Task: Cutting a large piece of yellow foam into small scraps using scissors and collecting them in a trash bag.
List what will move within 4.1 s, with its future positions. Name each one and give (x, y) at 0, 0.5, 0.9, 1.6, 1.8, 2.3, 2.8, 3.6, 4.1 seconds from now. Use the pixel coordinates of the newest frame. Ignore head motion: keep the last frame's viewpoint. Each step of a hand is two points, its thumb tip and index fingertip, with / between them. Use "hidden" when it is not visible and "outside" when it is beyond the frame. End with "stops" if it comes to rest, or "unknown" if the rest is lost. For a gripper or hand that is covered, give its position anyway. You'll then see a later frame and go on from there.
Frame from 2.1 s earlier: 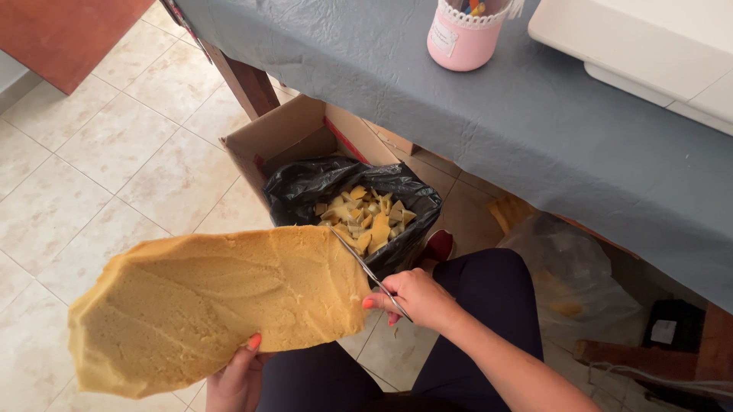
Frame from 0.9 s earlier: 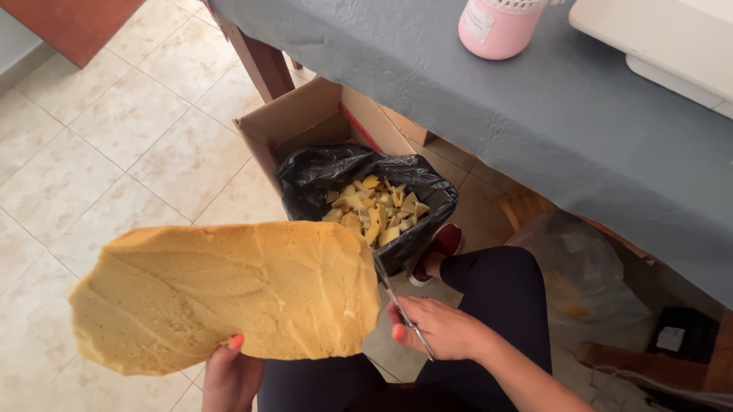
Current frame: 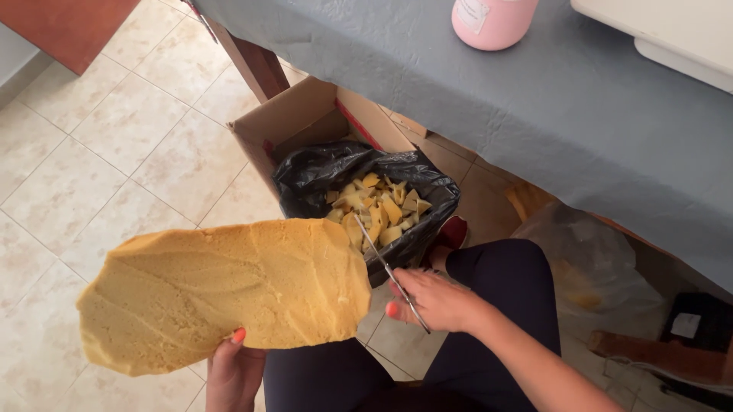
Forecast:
metal scissors: (389, 272) (377, 272) (387, 270) (369, 289) (372, 291) (373, 293) (378, 272) (378, 267) (378, 292)
left hand: (241, 330)/(223, 285) (252, 332)/(237, 287) (238, 330)/(231, 287) (238, 322)/(240, 283) (241, 326)/(247, 287) (246, 320)/(242, 282) (229, 322)/(231, 280) (243, 331)/(240, 285) (244, 325)/(246, 287)
right hand: (384, 309)/(402, 301) (371, 311)/(410, 305) (383, 298)/(395, 304) (357, 322)/(388, 330) (366, 326)/(386, 325) (356, 311)/(394, 323) (373, 303)/(393, 313) (370, 289)/(397, 317) (378, 315)/(393, 329)

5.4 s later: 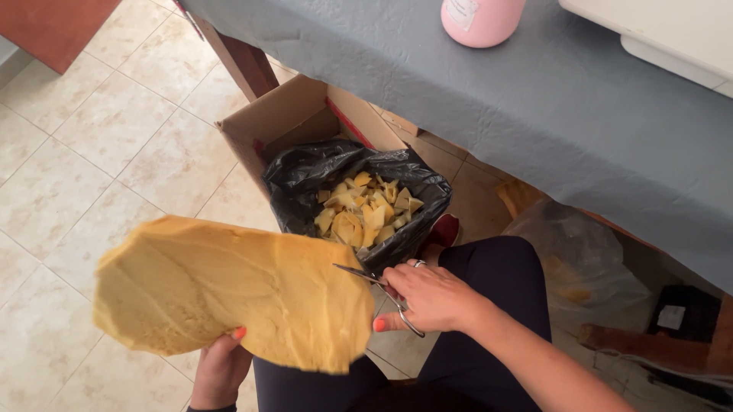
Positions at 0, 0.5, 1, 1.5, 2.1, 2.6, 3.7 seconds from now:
large yellow foam piece: (236, 290) (244, 279) (218, 296) (231, 293) (239, 296) (247, 281) (236, 283)
metal scissors: (380, 284) (371, 264) (386, 297) (371, 298) (371, 291) (380, 293) (375, 281)
left hand: (242, 330)/(235, 291) (249, 317)/(235, 277) (228, 340)/(225, 298) (239, 329)/(244, 291) (249, 330)/(247, 294) (244, 317)/(250, 279) (238, 318)/(241, 278)
right hand: (371, 329)/(401, 301) (370, 298)/(391, 303) (386, 337)/(402, 319) (364, 337)/(395, 325) (375, 332)/(395, 316) (371, 314)/(402, 324) (375, 309)/(401, 316)

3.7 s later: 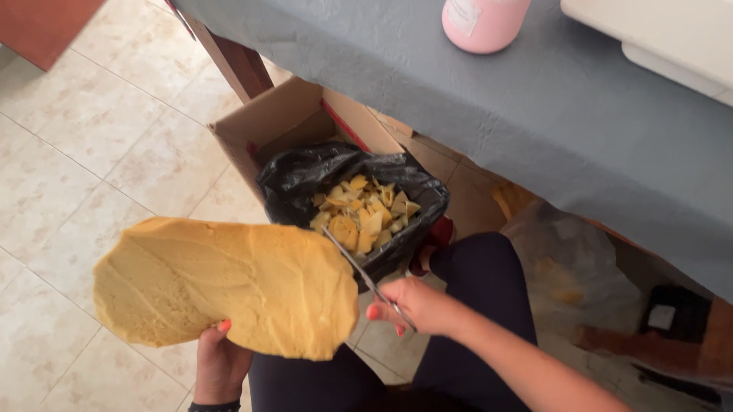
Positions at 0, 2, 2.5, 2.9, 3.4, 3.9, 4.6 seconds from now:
large yellow foam piece: (226, 283) hidden hidden hidden (198, 341) (172, 343) (181, 331)
metal scissors: (368, 279) (353, 273) (357, 279) (355, 267) (353, 286) (347, 275) (351, 301)
right hand: (368, 308)/(393, 314) (346, 297)/(364, 315) (339, 311)/(369, 303) (343, 297)/(370, 312) (333, 318)/(360, 310) (344, 306)/(359, 320) (336, 330)/(358, 325)

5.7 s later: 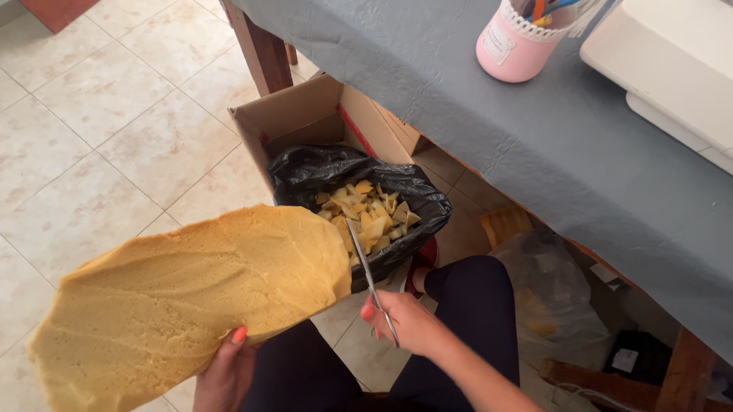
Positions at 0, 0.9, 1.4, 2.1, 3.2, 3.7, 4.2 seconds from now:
large yellow foam piece: (190, 298) (198, 298) (200, 312) (191, 304) (299, 251) (269, 310) (222, 292)
metal scissors: (370, 282) (371, 278) (371, 279) (370, 266) (434, 248) (423, 252) (417, 238)
left hand: (242, 329)/(208, 286) (256, 331)/(223, 288) (261, 340)/(226, 311) (213, 330)/(223, 303) (228, 310)/(238, 245) outside/(239, 378) (262, 352)/(250, 306)
right hand: (356, 308)/(369, 321) (357, 308)/(387, 325) (360, 321)/(395, 299) (363, 295)/(388, 311) (404, 284)/(390, 256) (404, 281)/(388, 276) (394, 265)/(401, 272)

